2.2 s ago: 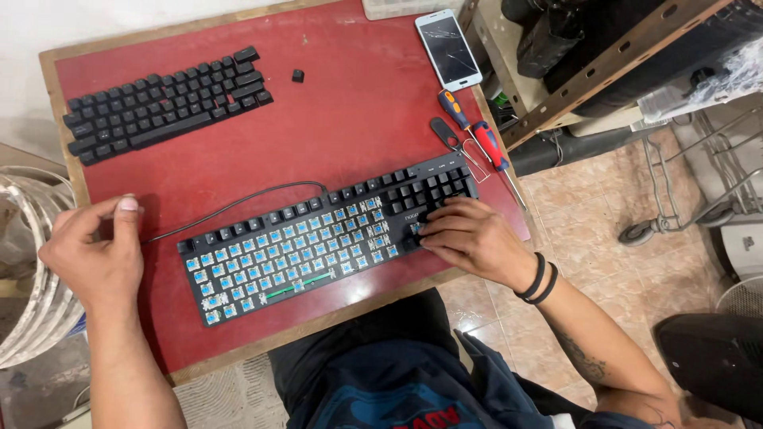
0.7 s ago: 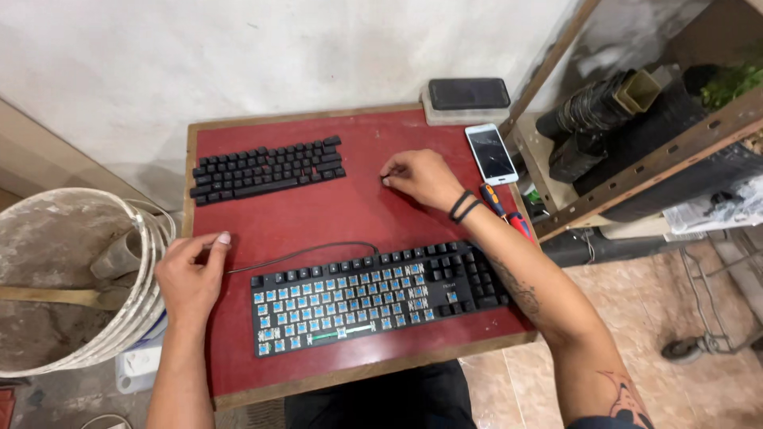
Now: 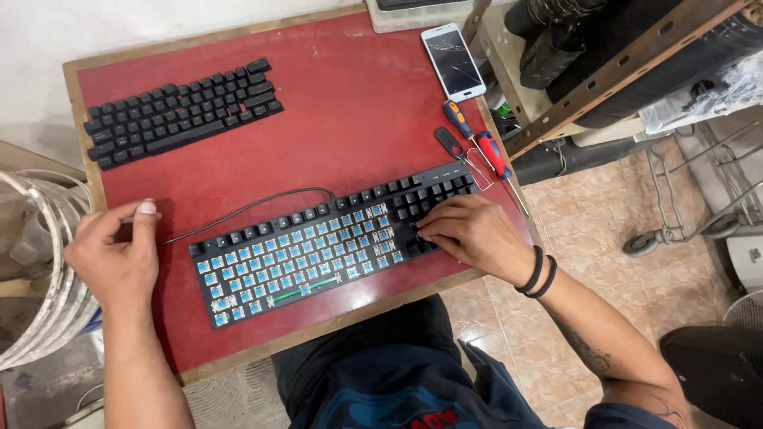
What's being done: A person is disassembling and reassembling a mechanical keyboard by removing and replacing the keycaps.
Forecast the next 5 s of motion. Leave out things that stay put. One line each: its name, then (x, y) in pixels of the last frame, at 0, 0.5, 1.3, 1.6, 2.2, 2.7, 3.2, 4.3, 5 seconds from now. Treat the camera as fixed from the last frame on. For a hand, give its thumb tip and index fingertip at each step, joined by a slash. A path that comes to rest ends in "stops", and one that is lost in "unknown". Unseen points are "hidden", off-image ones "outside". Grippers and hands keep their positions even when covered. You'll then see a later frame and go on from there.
black arrow keycap: (416, 226) (417, 234) (412, 241) stops
black spacebar keycap: (185, 136) (185, 136) (185, 136) (185, 136) (222, 191) (292, 286) (294, 288) stops
black Alt keycap: (231, 120) (231, 120) (231, 120) (231, 120) (231, 120) (231, 120) (231, 120) (227, 129) (344, 259)
left hand: (145, 202)/(148, 207) (147, 205)/(148, 208) (129, 207)/(128, 194) (146, 199)/(146, 186) (148, 209)/(149, 200) (266, 298)/(268, 289) (270, 302)/(272, 298) (159, 245)/(155, 246) (162, 241)/(158, 247)
right hand: (424, 238)/(420, 232) (443, 248)/(422, 240) (312, 176)/(303, 174) (233, 152)/(221, 139) (242, 188)/(235, 179) (319, 280)/(315, 277) (315, 289)/(316, 287) (243, 137)/(230, 125) (348, 266)/(346, 263)

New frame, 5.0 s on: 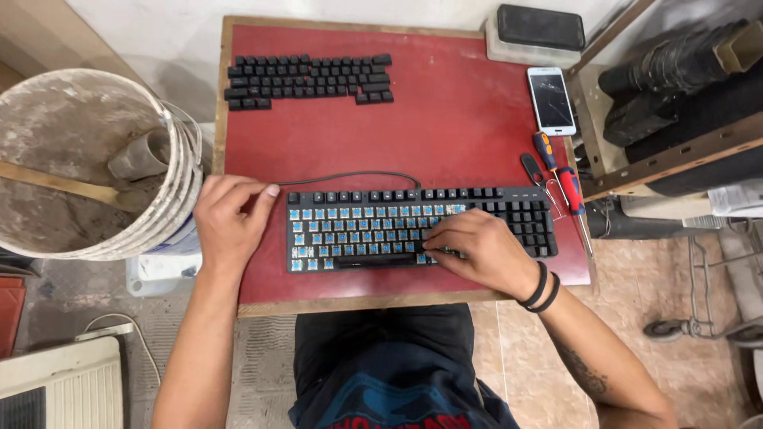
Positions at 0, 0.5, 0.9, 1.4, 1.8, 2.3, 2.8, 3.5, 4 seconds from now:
black Alt keycap: (424, 247) (424, 256) (422, 262) stops
black Fn keycap: (361, 99) (361, 99) (361, 99) (354, 123) (414, 214) (440, 258) (438, 259) (433, 263) (433, 263)
black menu keycap: (374, 98) (374, 98) (374, 98) (374, 98) (374, 98) (374, 98) (374, 98) (372, 132) (450, 257)
black Ctrl keycap: (386, 97) (386, 97) (386, 97) (386, 97) (386, 97) (386, 97) (386, 97) (397, 137) (474, 245)
left hand: (273, 185)/(267, 190) (272, 183)/(266, 188) (272, 185)/(266, 190) (267, 190)/(262, 193) (268, 187)/(263, 191) (267, 186)/(262, 194) (284, 184)/(279, 187) (368, 132)/(368, 132) (450, 258)/(442, 257)
right hand: (429, 253)/(428, 250) (424, 264)/(426, 263) (404, 175)/(399, 156) (357, 125)/(360, 120) (419, 219)/(416, 217) (443, 268)/(441, 266) (440, 260)/(443, 253) (402, 140)/(403, 137) (473, 253)/(471, 249)

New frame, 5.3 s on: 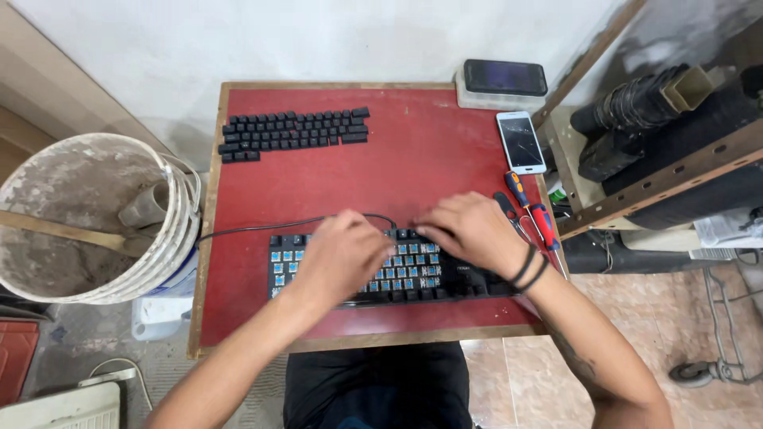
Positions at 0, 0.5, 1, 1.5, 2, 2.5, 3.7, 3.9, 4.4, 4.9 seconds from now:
long black Shift keycap: (354, 138) (357, 147) (420, 247) (428, 281) stops
black Enter keycap: (356, 129) (364, 136) (425, 191) (451, 254) (432, 270) stops
black backslash keycap: (356, 122) (356, 122) (356, 122) (356, 122) (356, 122) (356, 122) (385, 174) (423, 234) (432, 256) (434, 260)
black Backspace keycap: (360, 112) (360, 112) (360, 112) (360, 112) (360, 112) (360, 112) (403, 157) (433, 188) (454, 224) (433, 247)
left hand: (390, 250)/(389, 245) (352, 162)/(349, 152) (419, 253)/(411, 251) (415, 285)/(408, 288) (415, 292)/(407, 276) (348, 194)/(346, 187) (379, 179)/(378, 173) (418, 241)/(413, 237) (428, 263)/(423, 259) (384, 254)/(386, 234)
right hand: (418, 230)/(420, 225) (375, 148)/(368, 139) (430, 200)/(425, 193) (454, 258)/(449, 254) (436, 274)/(436, 276) (439, 276)/(442, 272) (409, 161)/(406, 151) (440, 195)/(434, 186) (464, 233)/(458, 222) (443, 247)/(437, 244)

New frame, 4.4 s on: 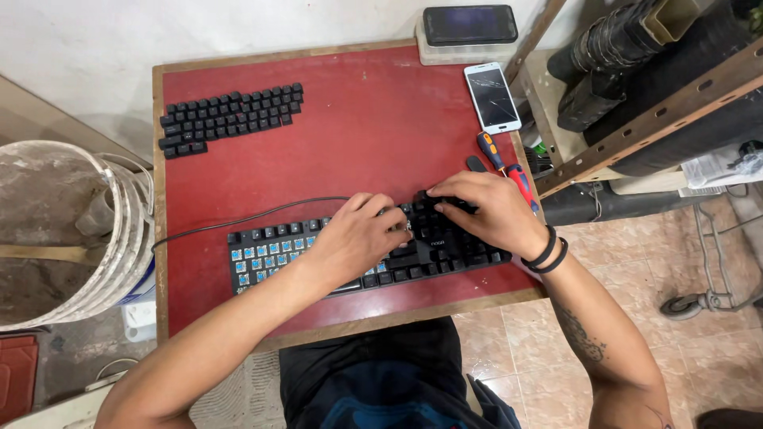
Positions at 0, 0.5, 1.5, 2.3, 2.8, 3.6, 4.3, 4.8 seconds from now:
black Backspace keycap: (424, 198) (405, 225) (406, 222) hidden hidden hidden hidden hidden
small black keycap: hidden hidden (157, 112) (180, 109) (188, 108) (225, 237) (230, 251) (235, 251)
small black keycap: hidden hidden (168, 109) (181, 101) (187, 97) (228, 193) (246, 228) (254, 231)
left hand: (403, 242)/(398, 238) (353, 240)/(353, 217) (221, 215)/(218, 195) (164, 127)/(182, 112) (188, 111)/(190, 110) (237, 232)/(238, 230) (234, 253)/(233, 247) (237, 254)/(228, 231)
right hand: (437, 206)/(429, 195) (415, 223)/(409, 221) (426, 195)/(412, 199) (232, 120)/(218, 112) (207, 105)/(212, 98) (275, 199)/(266, 190) (280, 227)/(274, 224) (285, 229)/(279, 226)

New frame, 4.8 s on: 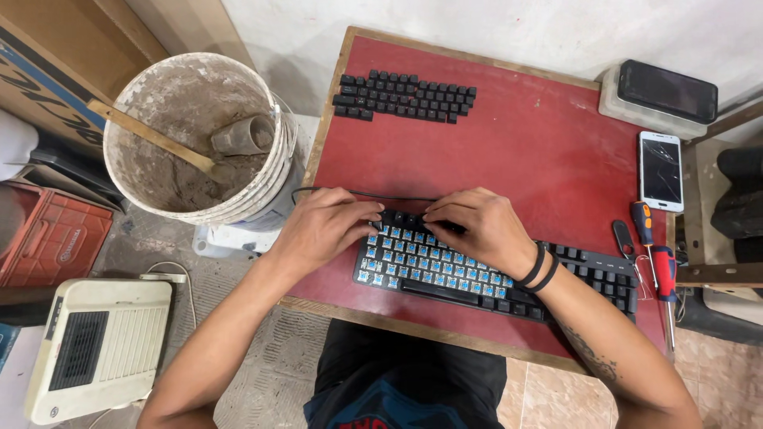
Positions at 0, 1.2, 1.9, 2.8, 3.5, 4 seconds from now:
small black keycap: (422, 220) (419, 226) (399, 229) stops
small black keycap: (360, 81) (360, 81) (360, 81) hidden (374, 69) (378, 225)
left hand: (375, 229)/(378, 205) (347, 220)/(361, 209) (345, 219)/(353, 205) (350, 86)/(362, 87) (374, 73)/(373, 66) (375, 227)/(372, 227)
right hand: (430, 224)/(426, 219) (423, 233)/(421, 218) (406, 236)/(405, 233) (433, 221)/(429, 204) (466, 225)/(463, 213) (471, 222)/(468, 212)

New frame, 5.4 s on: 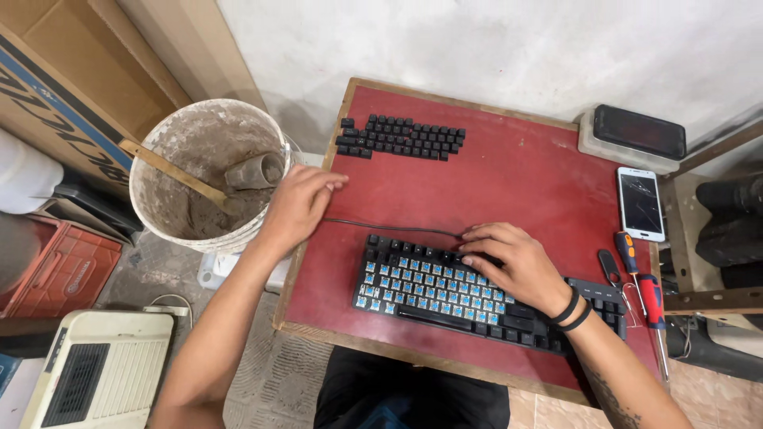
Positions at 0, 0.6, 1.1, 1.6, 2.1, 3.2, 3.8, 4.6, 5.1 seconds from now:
black Tab keycap: (347, 123) (348, 124) (371, 255) (371, 263) stops
black Caps Lock keycap: (351, 132) (351, 132) (351, 132) (351, 132) (351, 132) (351, 132) (352, 132) (357, 145) (365, 275)
left hand: (332, 187)/(348, 184) (345, 129)/(348, 124) (365, 264)/(370, 265) (366, 268)/(370, 270) (364, 269)/(369, 269) (354, 257)/(365, 259) (341, 132)/(349, 133) (357, 147)/(359, 141) (359, 281)/(366, 282)
right hand: (463, 258)/(461, 250) (457, 250)/(453, 246) (450, 251)/(447, 246) (451, 251)/(449, 246) (451, 252)/(449, 248) stops

